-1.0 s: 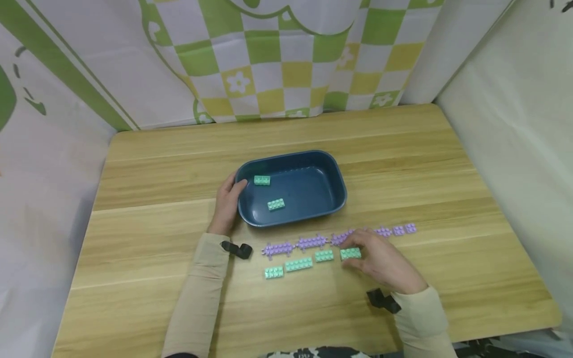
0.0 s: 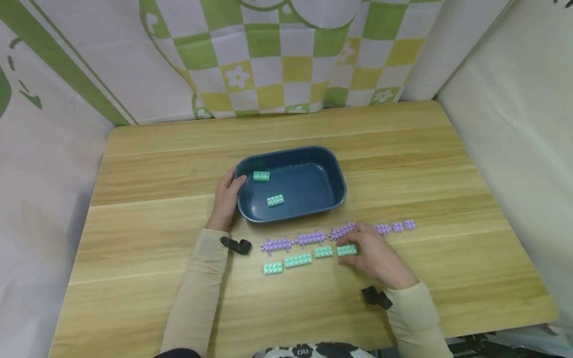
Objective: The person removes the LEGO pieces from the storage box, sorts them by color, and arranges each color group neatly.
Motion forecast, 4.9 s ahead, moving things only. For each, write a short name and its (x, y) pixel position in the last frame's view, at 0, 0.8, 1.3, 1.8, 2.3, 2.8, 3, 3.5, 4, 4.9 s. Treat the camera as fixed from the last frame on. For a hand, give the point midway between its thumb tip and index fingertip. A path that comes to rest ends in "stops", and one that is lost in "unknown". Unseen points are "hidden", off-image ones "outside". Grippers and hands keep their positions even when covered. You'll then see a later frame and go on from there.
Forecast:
right hand: (342, 254) (340, 252) (340, 252) (340, 252) (341, 251) (334, 216) (310, 196) (264, 184) (267, 190) (272, 188)

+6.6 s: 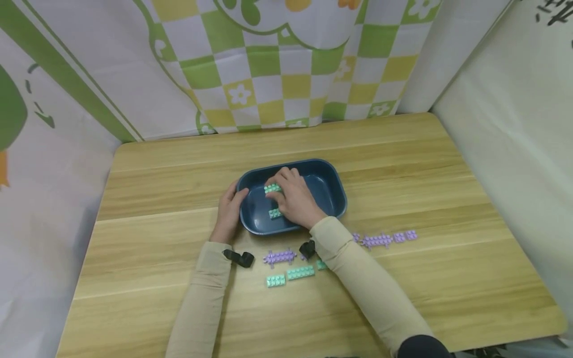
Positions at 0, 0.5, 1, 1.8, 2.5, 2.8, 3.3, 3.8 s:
mint green LEGO brick: (272, 188) (272, 188) (276, 186) (290, 200) (308, 211) (314, 217) (336, 223) (357, 232)
right hand: (271, 191) (270, 190) (276, 189) (292, 205) (311, 217) (317, 221) (339, 228) (357, 233)

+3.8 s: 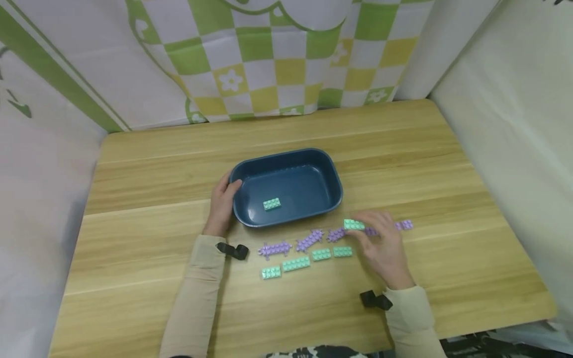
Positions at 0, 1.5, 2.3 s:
mint green LEGO brick: (354, 225) (365, 246) (361, 247)
right hand: (353, 226) (363, 248) (365, 251)

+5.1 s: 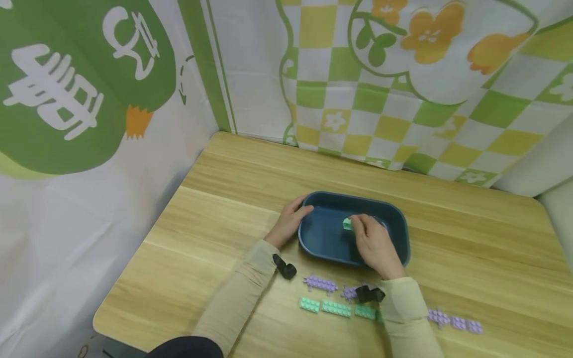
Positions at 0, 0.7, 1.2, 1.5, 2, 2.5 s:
mint green LEGO brick: (348, 224) (351, 229) (362, 224) (369, 225) (384, 228) (405, 248)
right hand: (354, 218) (353, 223) (359, 220) (365, 221) (381, 224) (402, 245)

